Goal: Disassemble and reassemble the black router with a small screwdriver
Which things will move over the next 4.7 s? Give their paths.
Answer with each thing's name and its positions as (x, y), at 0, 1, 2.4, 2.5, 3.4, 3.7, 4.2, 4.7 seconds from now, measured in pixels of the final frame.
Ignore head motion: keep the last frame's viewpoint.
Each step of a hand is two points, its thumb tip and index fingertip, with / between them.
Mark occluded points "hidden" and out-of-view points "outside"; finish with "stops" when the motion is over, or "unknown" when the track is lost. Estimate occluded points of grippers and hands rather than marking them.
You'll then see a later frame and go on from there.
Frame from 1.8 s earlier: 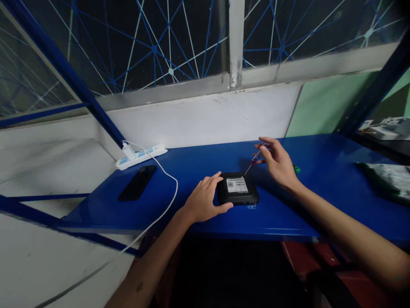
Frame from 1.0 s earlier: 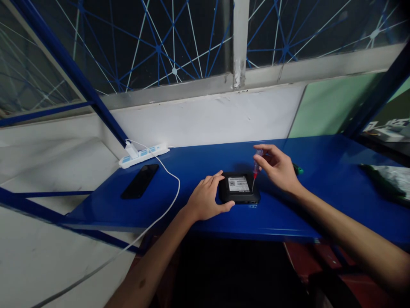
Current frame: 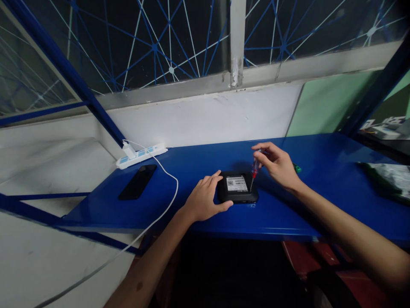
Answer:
small screwdriver with clear and red handle: (255, 171) (255, 172) (256, 172) (255, 173) (256, 172) (255, 172) (254, 172) (232, 162)
right hand: (254, 154)/(253, 150) (254, 153)/(253, 152) (256, 153)/(251, 149) (256, 153)/(251, 147) (261, 149)/(253, 150) (258, 150)/(252, 147) (251, 159)/(248, 148) (233, 152)/(235, 139)

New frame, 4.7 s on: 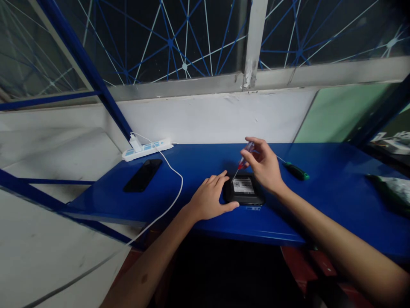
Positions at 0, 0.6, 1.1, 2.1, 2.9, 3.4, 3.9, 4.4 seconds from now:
small screwdriver with clear and red handle: (242, 163) (238, 173) stops
right hand: (244, 152)/(246, 140) (243, 160)/(244, 151) (251, 152)/(246, 150) (251, 154)/(250, 154) (250, 154)/(249, 154) (252, 152)/(247, 152) (247, 157)/(248, 153) (246, 156)/(246, 151)

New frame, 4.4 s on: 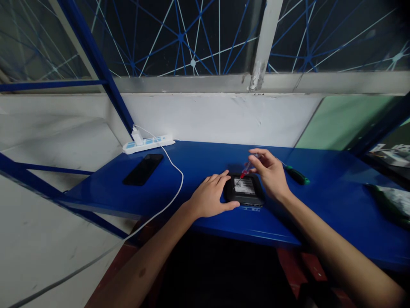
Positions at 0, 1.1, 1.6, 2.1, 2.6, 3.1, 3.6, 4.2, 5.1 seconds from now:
small screwdriver with clear and red handle: (245, 172) (265, 175) stops
green and black screwdriver: (293, 173) (293, 173) (291, 167) (303, 154) (306, 162) (311, 161) hidden (305, 193) (302, 208)
left hand: (239, 205)/(232, 179) (241, 205)/(233, 178) (240, 206)/(232, 179) (239, 205)/(232, 178) (243, 209)/(240, 173) stops
right hand: (250, 157)/(250, 152) (262, 164)/(268, 153) (290, 166)/(297, 169) (296, 162)/(300, 156) (298, 163)/(295, 151) (296, 163)/(294, 152) (302, 175)/(309, 158) (321, 198)/(330, 188) (307, 218)/(306, 211)

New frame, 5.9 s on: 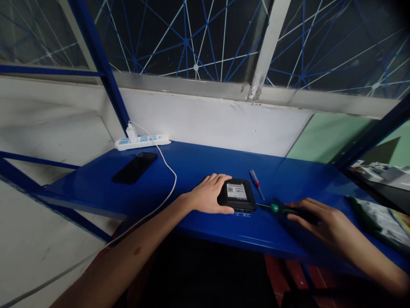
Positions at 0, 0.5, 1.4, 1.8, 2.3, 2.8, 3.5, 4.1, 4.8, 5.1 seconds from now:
green and black screwdriver: (285, 210) (284, 208) (285, 205) (304, 202) (284, 181) (285, 183) stops
left hand: (235, 215)/(234, 178) (234, 215)/(232, 177) (235, 217)/(230, 174) (235, 216)/(231, 173) (235, 216)/(231, 174) (235, 215)/(231, 175) (235, 216)/(231, 176) (234, 216)/(230, 174) (233, 217)/(228, 172) (230, 214)/(223, 166)
right hand: (290, 217)/(287, 211) (291, 215)/(287, 208) (290, 212)/(286, 203) (312, 208)/(307, 204) (284, 184)/(293, 186) (251, 178)/(250, 177) (237, 170)/(247, 184) (237, 171)/(244, 182) (245, 212)/(238, 177) (246, 205)/(242, 172)

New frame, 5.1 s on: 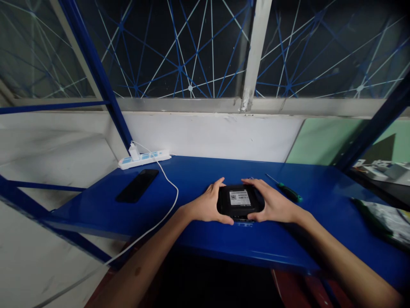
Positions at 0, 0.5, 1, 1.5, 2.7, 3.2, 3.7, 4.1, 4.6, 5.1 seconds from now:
black router cover with white label: (240, 198) (246, 190) (245, 190) (245, 192) (240, 181) (243, 185) (242, 184) (241, 185) (241, 186) (242, 189)
black router base with green circuit board: (240, 216) (221, 204) (199, 197) (203, 203) stops
left hand: (234, 227)/(224, 177) (216, 223)/(214, 178) (191, 213)/(196, 178) (242, 214)/(242, 182) (245, 201)/(247, 165) (244, 202)/(239, 168) (239, 198)/(237, 167) (237, 199)/(234, 166) (236, 200)/(234, 167) (236, 207)/(239, 170)
right hand: (249, 217)/(242, 182) (253, 205)/(250, 174) (252, 205)/(250, 174) (252, 207)/(249, 175) (245, 210)/(252, 165) (245, 209)/(249, 167) (246, 206)/(251, 167) (246, 206)/(250, 169) (247, 205)/(251, 168) (251, 207)/(249, 171)

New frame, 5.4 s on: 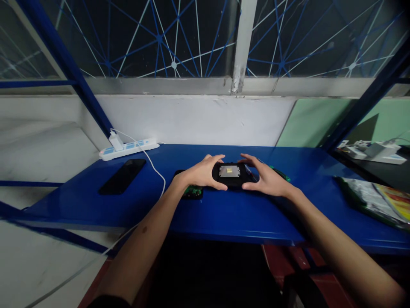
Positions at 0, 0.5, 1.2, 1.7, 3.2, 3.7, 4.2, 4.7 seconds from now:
small screwdriver with clear and red handle: hidden (244, 165) (254, 161) (250, 166) stops
black router cover with white label: (230, 174) (237, 199) (238, 195) stops
left hand: (225, 191)/(227, 156) (234, 223)/(233, 181) (237, 216)/(231, 180) (237, 216)/(233, 181) stops
right hand: (242, 185)/(240, 154) (242, 168)/(241, 166) (255, 158)/(256, 144) (251, 162)/(251, 150) (249, 160)/(249, 152) (250, 158)/(253, 153) (248, 162)/(247, 150) (248, 162)/(248, 149)

